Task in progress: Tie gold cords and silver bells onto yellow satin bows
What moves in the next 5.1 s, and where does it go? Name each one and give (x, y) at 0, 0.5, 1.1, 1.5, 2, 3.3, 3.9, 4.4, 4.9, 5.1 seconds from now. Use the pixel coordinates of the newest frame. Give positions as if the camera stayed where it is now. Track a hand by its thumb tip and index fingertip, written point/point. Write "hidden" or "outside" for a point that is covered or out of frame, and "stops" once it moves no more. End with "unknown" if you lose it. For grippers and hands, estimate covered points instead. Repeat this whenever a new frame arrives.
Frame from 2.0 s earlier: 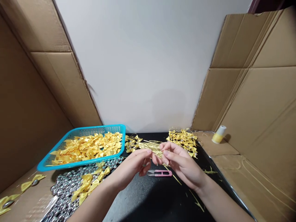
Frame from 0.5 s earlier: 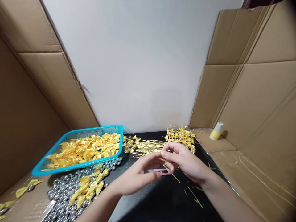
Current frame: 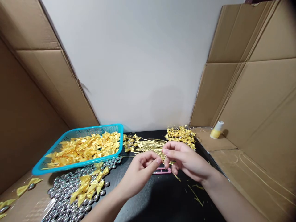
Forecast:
needle with yellow thread: (162, 157) (161, 157) (160, 156) (156, 156) (159, 152) (158, 159) (162, 159) stops
left hand: (164, 159)/(164, 169) (163, 159)/(163, 165) (160, 158)/(158, 161) (158, 156)/(159, 154) (159, 155)/(158, 156) (160, 160)/(157, 170) (165, 163)/(164, 173) (163, 164)/(162, 164) (162, 163)/(161, 166) (163, 162)/(161, 166)
right hand: (161, 151)/(165, 154) (160, 152)/(163, 156) (158, 153)/(162, 156) (156, 156)/(157, 162) (158, 153)/(158, 150) (160, 164)/(157, 154) (162, 167)/(159, 156) (168, 160)/(165, 150) (168, 163)/(164, 151) (166, 163)/(164, 151)

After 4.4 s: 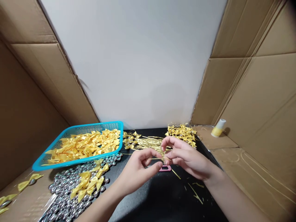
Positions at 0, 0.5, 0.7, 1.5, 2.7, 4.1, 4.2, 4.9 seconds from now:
left hand: (163, 162)/(162, 162) (162, 161)/(161, 164) (162, 160)/(161, 164) (161, 163)/(161, 164) (160, 158)/(157, 164) (157, 157)/(158, 159) (157, 157)/(158, 159) (156, 158)/(154, 165)
right hand: (168, 158)/(166, 148) (168, 161)/(164, 149) (166, 162)/(164, 149) (163, 162)/(163, 151) (161, 155)/(159, 161) (156, 153)/(161, 154) (157, 153)/(162, 153) (161, 152)/(161, 148)

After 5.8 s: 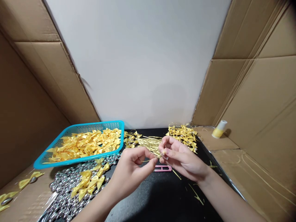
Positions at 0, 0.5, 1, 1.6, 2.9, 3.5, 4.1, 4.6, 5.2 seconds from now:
needle with yellow thread: (159, 157) (157, 157) (157, 161) (156, 162) (156, 167) (149, 174) (150, 174) (150, 199) (150, 199)
left hand: (154, 160)/(152, 168) (154, 158)/(149, 167) (157, 158)/(152, 167) (155, 155)/(140, 164) (158, 158)/(139, 168) (152, 151)/(136, 165) (162, 164)/(158, 156) (160, 179)/(157, 193) (154, 178)/(160, 196)
right hand: (164, 152)/(164, 146) (170, 141)/(167, 139) (160, 162)/(162, 169) (164, 163)/(168, 170) (160, 169)/(169, 176) (149, 171)/(152, 161) (162, 161)/(162, 167) (158, 178)/(159, 184) (161, 169)/(161, 167)

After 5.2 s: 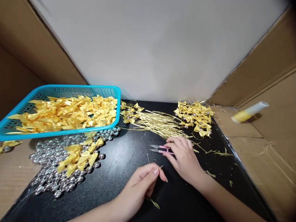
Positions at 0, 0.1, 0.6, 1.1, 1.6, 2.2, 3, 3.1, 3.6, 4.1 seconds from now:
pink thread snips: (164, 150) (164, 148) (167, 165) (166, 170) (166, 170) (167, 170) (167, 152) stops
needle with yellow thread: (153, 188) (152, 190) (151, 190) (151, 192) (151, 192) (151, 192) (148, 202) stops
left hand: (159, 167)/(163, 183) (158, 167)/(163, 184) (155, 168)/(153, 190) (155, 169)/(156, 191) (155, 169)/(156, 191) (156, 168)/(156, 191) (158, 175)/(163, 189) (160, 179)/(165, 187) (160, 177)/(167, 188) (160, 175)/(152, 195)
right hand: (165, 151)/(165, 148) (167, 149)/(166, 147) (169, 164)/(169, 174) (166, 171)/(168, 178) (165, 171)/(168, 178) (166, 170)/(169, 179) (166, 152)/(165, 148) (166, 153)/(165, 149) (167, 159)/(163, 151) (165, 174)/(161, 182)

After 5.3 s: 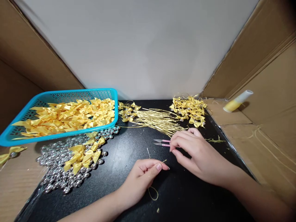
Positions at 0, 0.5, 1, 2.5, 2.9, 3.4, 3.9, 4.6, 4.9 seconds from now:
needle with yellow thread: (151, 188) (139, 181) hidden hidden hidden hidden hidden hidden hidden
yellow satin bow: hidden hidden hidden (98, 144) (99, 144) (152, 122) (156, 127) (152, 126) (156, 126)
left hand: (162, 164)/(168, 172) (179, 214)/outside outside (96, 148)/(98, 147) (97, 148)/(97, 148) unknown
right hand: (174, 150)/(174, 155) (163, 163)/(158, 162) (156, 165)/(148, 159) (158, 161)/(151, 159) (156, 162)/(149, 160) unknown

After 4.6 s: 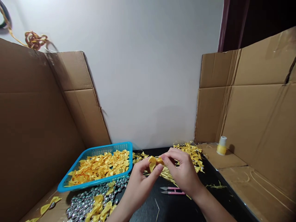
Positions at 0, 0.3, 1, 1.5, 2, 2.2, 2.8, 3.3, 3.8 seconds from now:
needle with yellow thread: (158, 213) (158, 213) (158, 213) (158, 213) (158, 213) (158, 213) outside outside outside
yellow satin bow: (156, 163) (158, 163) (162, 167) (162, 157) (161, 158) (159, 157) (143, 200) (140, 199) (152, 206)
left hand: (162, 165)/(160, 170) (163, 166)/(161, 172) (162, 165)/(164, 162) (161, 159)/(158, 164) (159, 157)/(158, 161) (157, 154)/(156, 159) (140, 197)/(143, 202) (140, 201)/(144, 205) (154, 210)/(155, 216)
right hand: (163, 154)/(162, 165) (163, 154)/(162, 164) (162, 158)/(156, 164) (167, 148)/(162, 152) (162, 154)/(162, 161) (163, 153)/(160, 159) (162, 206)/(161, 210) (163, 203)/(162, 210) (157, 212)/(157, 218)

